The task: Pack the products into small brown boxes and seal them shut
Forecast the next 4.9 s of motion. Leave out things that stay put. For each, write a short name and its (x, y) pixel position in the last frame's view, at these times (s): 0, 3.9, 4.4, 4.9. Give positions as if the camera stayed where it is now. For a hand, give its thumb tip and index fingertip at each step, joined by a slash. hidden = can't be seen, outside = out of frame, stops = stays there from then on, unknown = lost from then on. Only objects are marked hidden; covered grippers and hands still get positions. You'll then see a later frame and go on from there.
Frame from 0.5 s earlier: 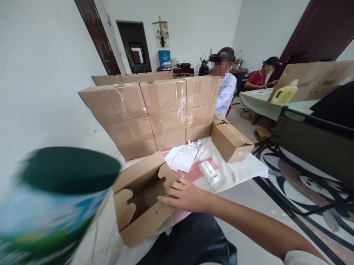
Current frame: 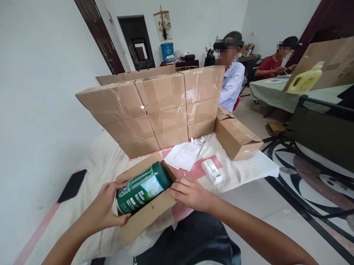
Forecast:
green can: (143, 188) (162, 206) (162, 206) (156, 209)
small brown box with smooth flaps: (145, 197) (171, 207) stops

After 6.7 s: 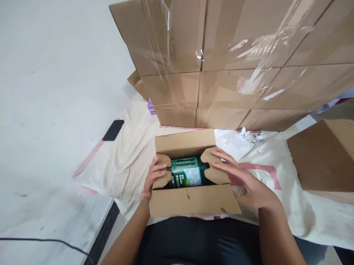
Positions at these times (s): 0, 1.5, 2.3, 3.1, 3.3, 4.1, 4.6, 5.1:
small brown box with smooth flaps: (189, 175) (189, 160) (189, 160) (189, 160) (189, 160) (189, 160) (191, 159) (193, 159)
white tape dispenser: (262, 177) (262, 177) (267, 185) (267, 185) (265, 186) (262, 183) stops
strip of clear tape: hidden hidden hidden (289, 203) (286, 204) (279, 225) (186, 179) (192, 145)
left hand: (143, 195)/(166, 168) (268, 221)/(280, 195) (263, 209)/(272, 177) (259, 208)/(270, 171) (257, 207)/(269, 173) (278, 237)/(268, 227) (185, 181)/(185, 185) (189, 156)/(188, 158)
right hand: (221, 190)/(210, 165) (278, 188)/(283, 202) (271, 193)/(283, 208) (279, 208)/(297, 232) (276, 208)/(288, 228) (265, 239)/(263, 246) (209, 169)/(206, 148) (204, 164)/(202, 145)

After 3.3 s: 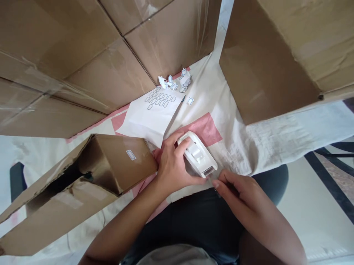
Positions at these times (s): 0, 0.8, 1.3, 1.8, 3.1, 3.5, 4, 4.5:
small brown box with smooth flaps: (82, 190) (82, 190) (83, 187) (98, 177) (98, 177) (101, 176) (99, 177) (101, 181)
left hand: (205, 173)/(191, 138) outside outside (25, 216)/(32, 217) (62, 197)/(27, 175) (56, 185)/(58, 167) (59, 191)/(57, 166) (53, 194)/(56, 171)
right hand: (213, 178)/(227, 196) outside (52, 228)/(16, 198) (75, 200)/(59, 171) (69, 202)/(62, 172) (71, 202)/(63, 173) (67, 203)/(63, 174) (184, 93)/(185, 90)

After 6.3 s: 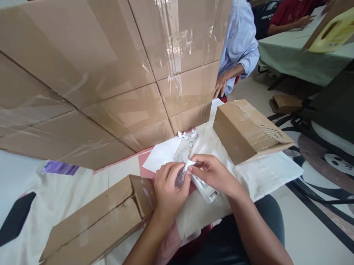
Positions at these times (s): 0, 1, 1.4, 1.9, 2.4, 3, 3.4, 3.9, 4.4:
small brown box with smooth flaps: (100, 222) (100, 222) (100, 222) (100, 222) (114, 220) (116, 214) stops
white label sheet: (185, 156) (183, 159) (181, 149) (183, 144) stops
small white sticker label: hidden hidden (171, 171) (185, 181) (155, 196) (147, 193) stops
left hand: (185, 171)/(185, 167) (179, 170)/(183, 172) (172, 171)/(178, 169) (185, 182)/(178, 179) (103, 228)/(100, 220) (90, 217)/(82, 205) stops
right hand: (187, 169)/(189, 173) (187, 169)/(193, 174) (194, 152)/(194, 153) (186, 183)/(194, 189) (153, 195)/(160, 200) (145, 194)/(152, 196) (147, 195)/(152, 196) (144, 192)/(152, 196) (141, 194)/(151, 197)

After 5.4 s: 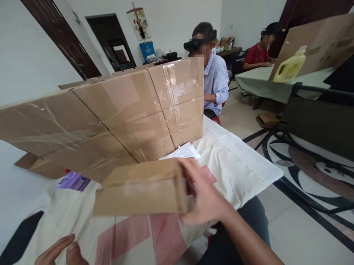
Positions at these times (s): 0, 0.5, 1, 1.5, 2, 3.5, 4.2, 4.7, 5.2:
small brown box with smooth flaps: (144, 188) (224, 125) (212, 123) stops
small brown box with ragged flaps: (40, 166) (40, 166) (40, 166) (40, 166) (45, 159) outside (111, 258) (114, 247) outside
red snack packet: hidden hidden (72, 161) (72, 161) (72, 161) outside outside outside hidden
right hand: (179, 224)/(177, 165) (221, 135)/(247, 122) (179, 144)/(183, 134) (56, 208)/(49, 187) (64, 188)/(76, 174) outside outside outside unknown

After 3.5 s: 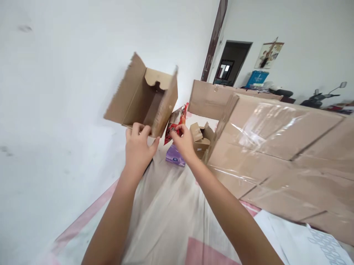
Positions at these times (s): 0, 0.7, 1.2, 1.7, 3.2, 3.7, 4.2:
small brown box with ragged flaps: (147, 99) outside outside outside outside outside outside
red snack packet: (176, 123) outside outside hidden outside outside outside
left hand: (157, 138)/(154, 135) outside unknown

